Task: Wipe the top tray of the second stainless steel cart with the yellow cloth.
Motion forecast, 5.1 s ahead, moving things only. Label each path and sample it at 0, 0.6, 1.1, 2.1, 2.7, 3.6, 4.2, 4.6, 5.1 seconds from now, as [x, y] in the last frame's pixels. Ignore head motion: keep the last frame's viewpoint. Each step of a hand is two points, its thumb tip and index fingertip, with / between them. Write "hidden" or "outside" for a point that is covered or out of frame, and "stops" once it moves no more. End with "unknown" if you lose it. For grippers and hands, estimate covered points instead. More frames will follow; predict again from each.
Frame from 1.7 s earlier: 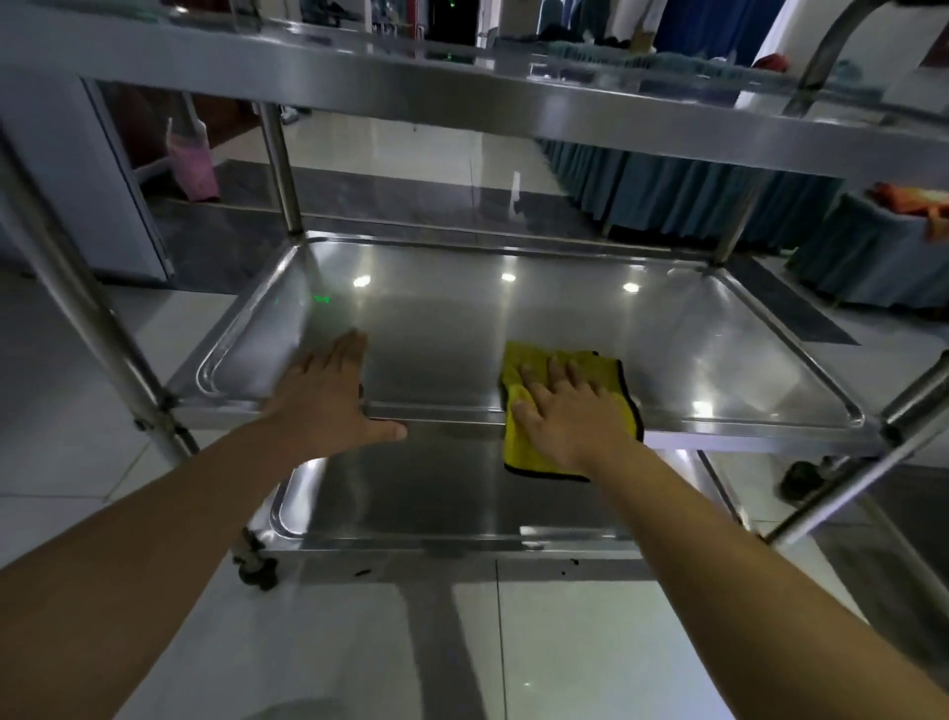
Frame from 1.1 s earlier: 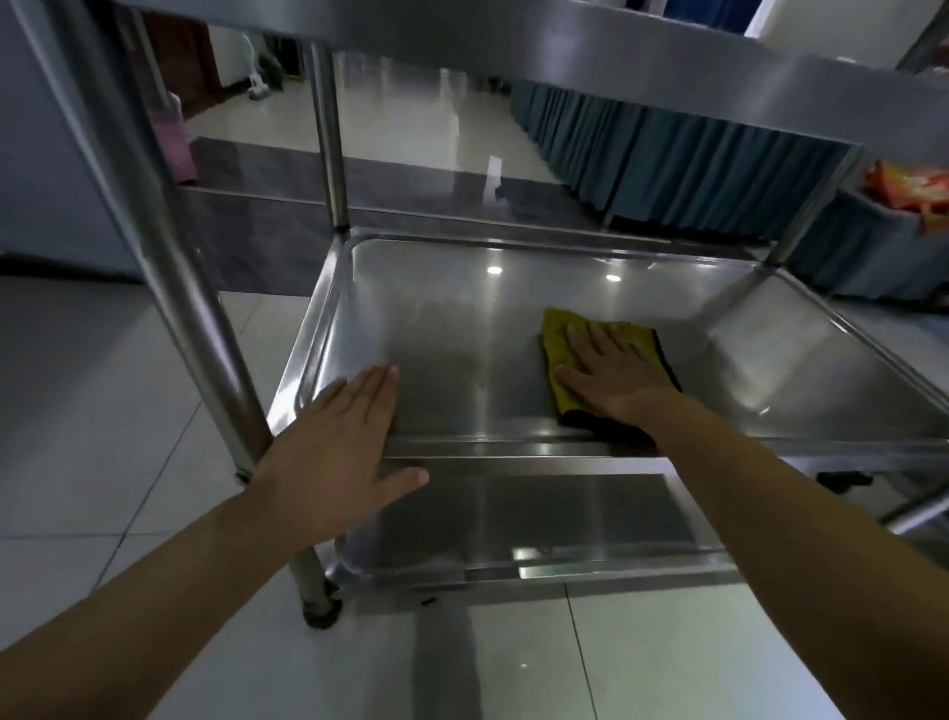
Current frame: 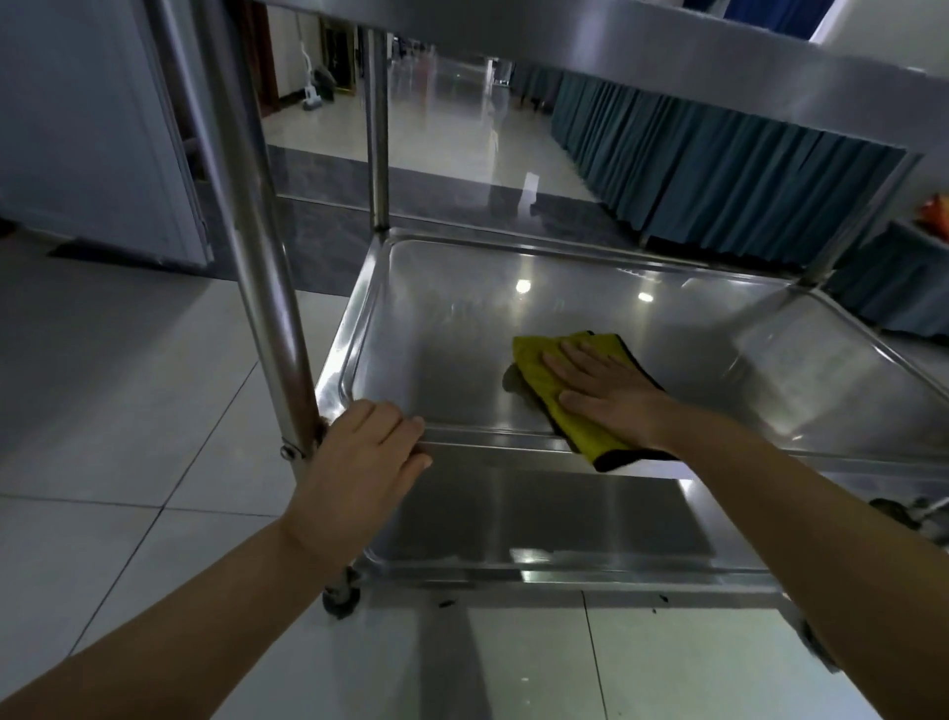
yellow cloth with black trim: [587, 398] [457, 296] [411, 325] [404, 307] [394, 351] [495, 425] [816, 459] [942, 469] outside
left hand: [426, 447]/[413, 429] [390, 439]/[408, 410] [378, 435]/[394, 407] [348, 455]/[364, 424] [345, 456]/[359, 427] [336, 471]/[352, 451] [645, 524]/[667, 452] [672, 520]/[679, 457] [755, 510]/[732, 444]
right hand: [558, 394]/[551, 346] [424, 291]/[425, 265] [373, 323]/[365, 288] [362, 305]/[361, 276] [341, 349]/[335, 304] [456, 508]/[455, 424] [760, 478]/[779, 434] [899, 509]/[912, 457] [942, 490]/[926, 444]

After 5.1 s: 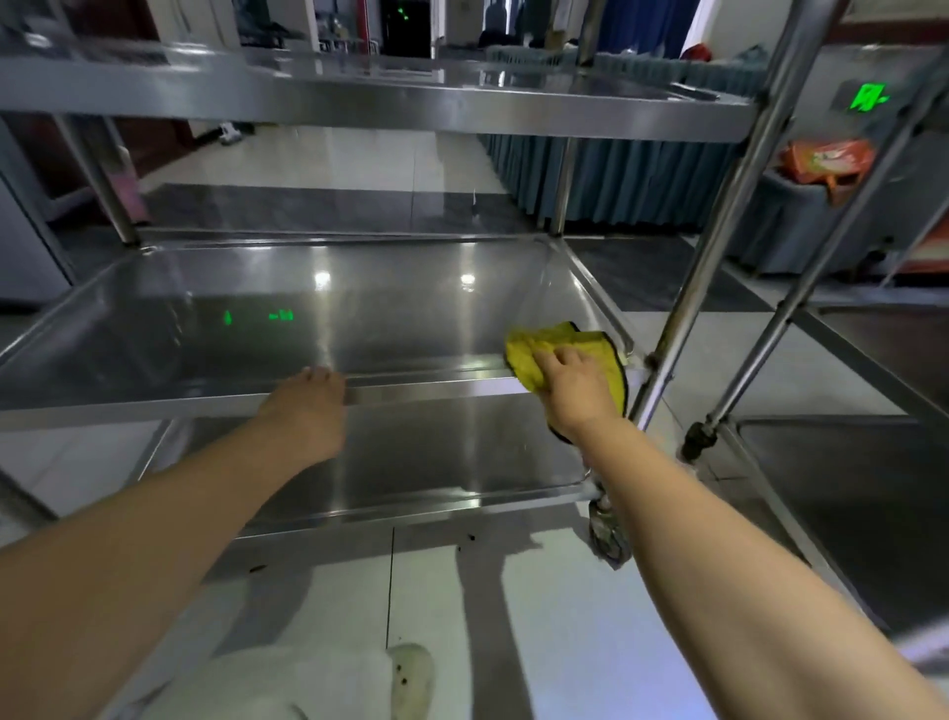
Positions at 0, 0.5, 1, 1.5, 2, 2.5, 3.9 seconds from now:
yellow cloth with black trim: [569, 374] [563, 358] [560, 303] [495, 342] [551, 445] [455, 486] [534, 429]
left hand: [334, 417]/[333, 369] [432, 404]/[434, 376] [430, 380]/[429, 368] [419, 380]/[412, 369] [421, 431]/[432, 405] [395, 517]/[381, 493] [375, 517]/[378, 488]
right hand: [545, 384]/[540, 349] [526, 360]/[538, 327] [520, 305]/[535, 280] [488, 344]/[482, 332] [556, 474]/[546, 439] [429, 491]/[433, 464] [502, 431]/[513, 409]

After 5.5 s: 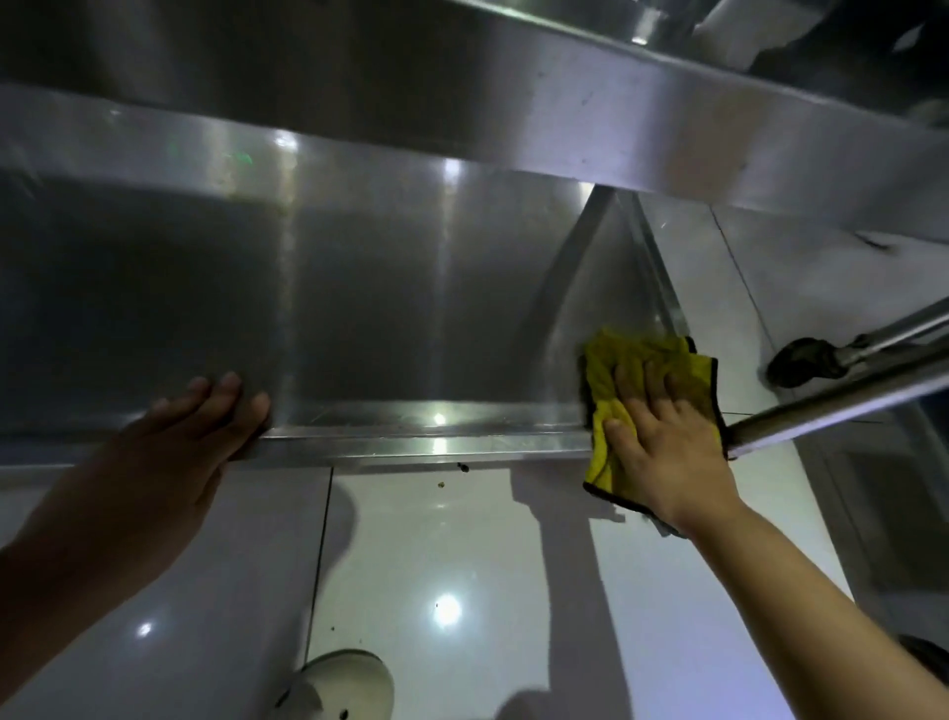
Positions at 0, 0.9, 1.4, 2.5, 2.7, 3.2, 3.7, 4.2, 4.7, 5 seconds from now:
yellow cloth with black trim: [652, 425] [564, 349] [531, 323] [427, 308] [413, 274] [352, 414] [355, 433] [311, 435] [260, 271] [260, 276]
left hand: [218, 454]/[265, 396] [226, 455]/[264, 396] [230, 465]/[264, 397] [199, 490]/[259, 408] [187, 494]/[255, 406] [208, 482]/[220, 383] outside outside/[66, 449] outside/[57, 414] outside/[57, 414]
right hand: [593, 413]/[616, 381] [516, 357]/[524, 299] [478, 327]/[485, 272] [369, 321]/[371, 260] [351, 278]/[361, 224] [278, 427]/[280, 358] [269, 448]/[284, 372] [218, 441]/[274, 404] [193, 266]/[222, 210] [192, 270]/[224, 215]

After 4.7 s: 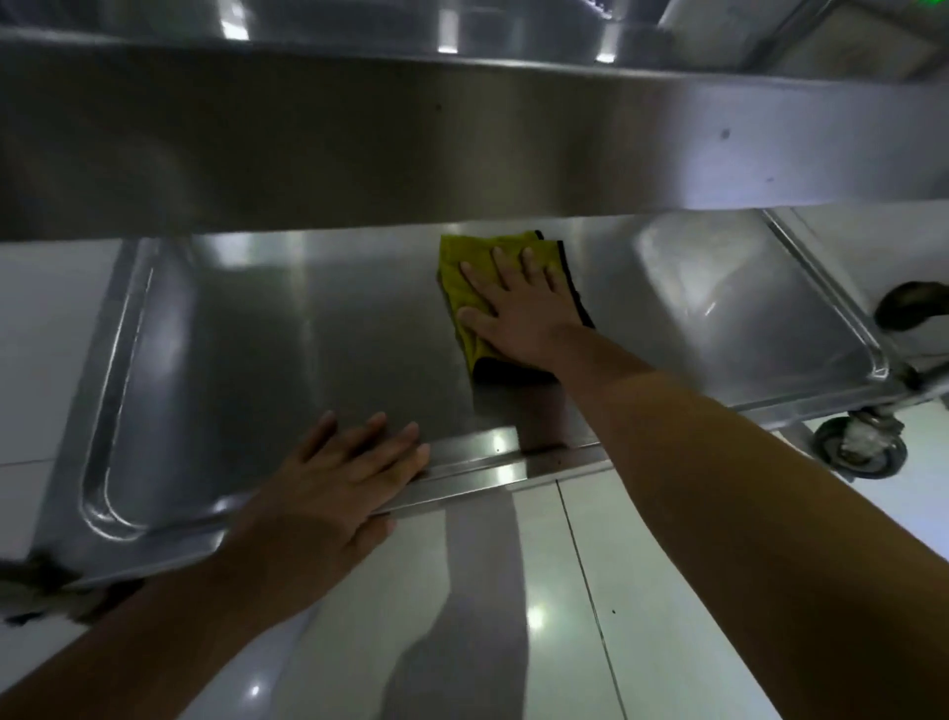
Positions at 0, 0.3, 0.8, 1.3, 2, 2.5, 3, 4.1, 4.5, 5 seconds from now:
yellow cloth with black trim: [512, 304] [512, 308] [486, 440] [422, 286] [360, 441] [348, 301] [300, 482] [201, 496] [194, 358] [162, 353]
left hand: [386, 517]/[418, 449] [387, 514]/[418, 449] [335, 511]/[295, 430] [328, 520]/[297, 410] [221, 562]/[207, 463] [182, 544]/[202, 460] [117, 581]/[155, 550] [81, 587]/[128, 542] [51, 601]/[112, 547] [24, 603]/[100, 544]
right hand: [462, 310]/[466, 259] [460, 313]/[466, 263] [435, 486]/[426, 402] [366, 299]/[378, 242] [314, 471]/[310, 386] [289, 308]/[304, 249] [260, 543]/[240, 472] [159, 546]/[128, 470] [141, 374]/[114, 318] [99, 373]/[76, 310]

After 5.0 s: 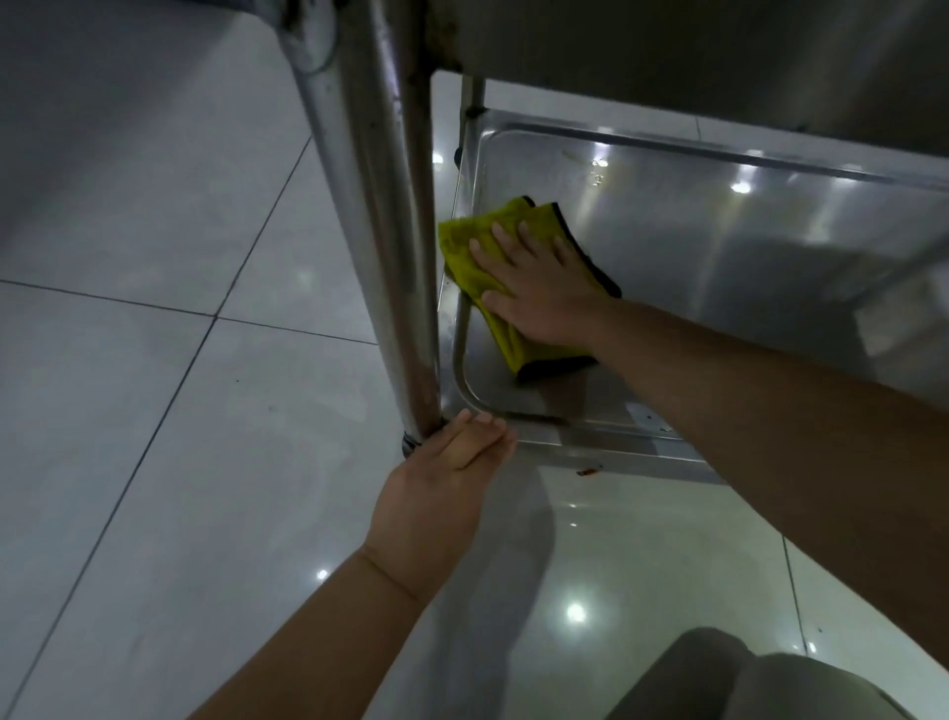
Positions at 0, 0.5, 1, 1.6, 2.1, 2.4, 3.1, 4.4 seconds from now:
yellow cloth with black trim: [526, 285] [584, 418] [893, 464] [540, 362] [731, 358] [853, 385] [538, 298] [535, 270]
left hand: [466, 451]/[501, 425] [462, 469]/[484, 447] [484, 469]/[501, 428] [481, 457]/[500, 428] [474, 468]/[498, 427] [524, 450]/[529, 420] [501, 440]/[514, 414] [486, 437]/[502, 420]
right hand: [482, 290]/[471, 235] [538, 436]/[499, 388] [850, 456]/[824, 401] [490, 373]/[478, 314] [682, 352]/[681, 300] [792, 369]/[818, 317] [486, 301]/[491, 243] [491, 260]/[499, 214]

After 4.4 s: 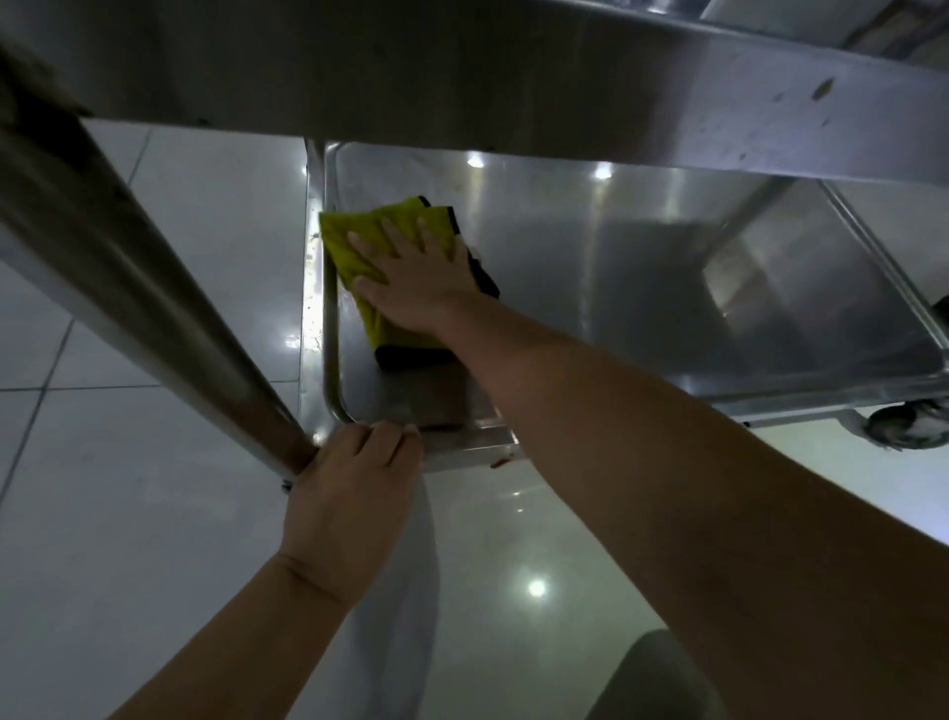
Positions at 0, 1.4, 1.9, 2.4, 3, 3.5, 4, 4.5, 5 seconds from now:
yellow cloth with black trim: [406, 279] [598, 404] [737, 383] [920, 385] [700, 356] [870, 324] [735, 310] [751, 285] [822, 307]
left hand: [383, 459]/[395, 437] [487, 466]/[463, 417] [633, 444]/[600, 374] [697, 415]/[611, 369] [692, 410]/[614, 357] [695, 410]/[618, 357] [678, 429]/[602, 374] [727, 414]/[620, 354] [766, 421]/[778, 375]
right hand: [357, 276]/[358, 227] [581, 454]/[538, 377] [732, 432]/[691, 387] [893, 392]/[859, 351] [672, 369]/[652, 319] [829, 316]/[831, 280] [698, 311]/[692, 266] [720, 287]/[713, 245] [784, 301]/[778, 261]

